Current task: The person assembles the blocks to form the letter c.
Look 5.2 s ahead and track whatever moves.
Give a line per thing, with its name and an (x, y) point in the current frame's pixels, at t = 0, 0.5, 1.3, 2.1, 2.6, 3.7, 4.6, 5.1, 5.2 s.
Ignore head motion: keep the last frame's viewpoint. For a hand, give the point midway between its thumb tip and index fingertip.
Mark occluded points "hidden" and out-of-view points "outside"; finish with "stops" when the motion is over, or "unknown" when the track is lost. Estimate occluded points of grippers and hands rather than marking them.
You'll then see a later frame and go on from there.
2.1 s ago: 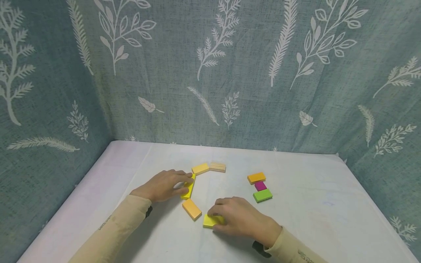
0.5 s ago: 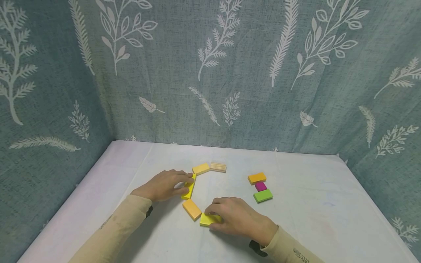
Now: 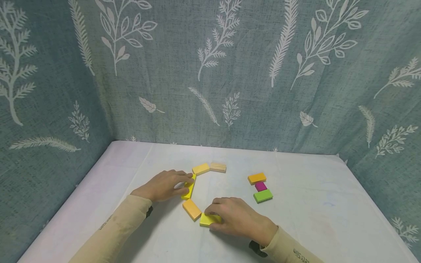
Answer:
right hand: (203, 221) (204, 217) (218, 202) (236, 187) (245, 181) stops

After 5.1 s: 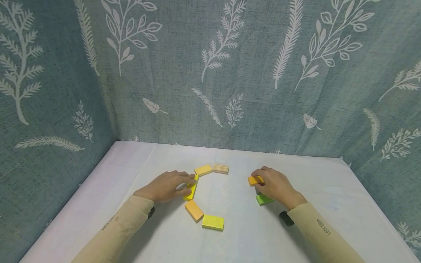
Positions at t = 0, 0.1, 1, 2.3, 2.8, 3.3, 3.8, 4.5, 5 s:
orange rectangular block: (256, 180) (255, 180) (248, 176) (239, 175) stops
right hand: (248, 181) (247, 180) (238, 176) (233, 175) (231, 175) (229, 174) (229, 174) (234, 172) (240, 172)

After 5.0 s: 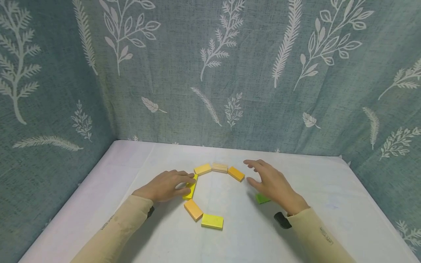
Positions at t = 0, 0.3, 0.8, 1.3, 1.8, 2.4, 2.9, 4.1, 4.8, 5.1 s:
green rectangular block: (263, 199) (263, 199) (263, 199) (265, 197) (265, 199) (261, 201) (251, 204) (236, 216) (234, 218) (233, 218)
right hand: (240, 171) (245, 172) (255, 187) (257, 197) (258, 199) (253, 202) (244, 205) (230, 217) (227, 219) (227, 219)

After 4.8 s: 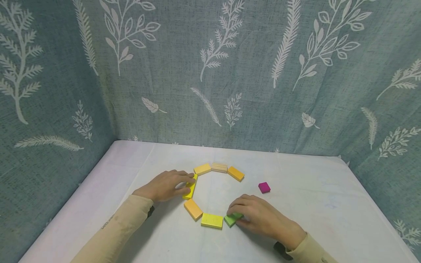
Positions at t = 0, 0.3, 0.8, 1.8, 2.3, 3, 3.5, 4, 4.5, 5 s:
right hand: (227, 218) (227, 218) (226, 217) (226, 218) (231, 208) (250, 185) (256, 184) (257, 186) stops

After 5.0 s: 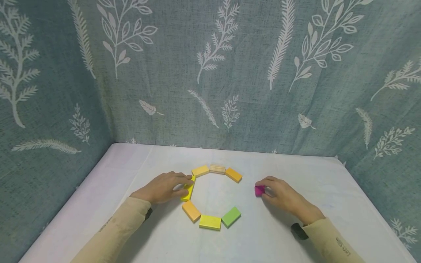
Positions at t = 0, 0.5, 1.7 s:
small magenta block: (260, 190) (253, 188) (245, 199)
right hand: (254, 190) (246, 188) (238, 200)

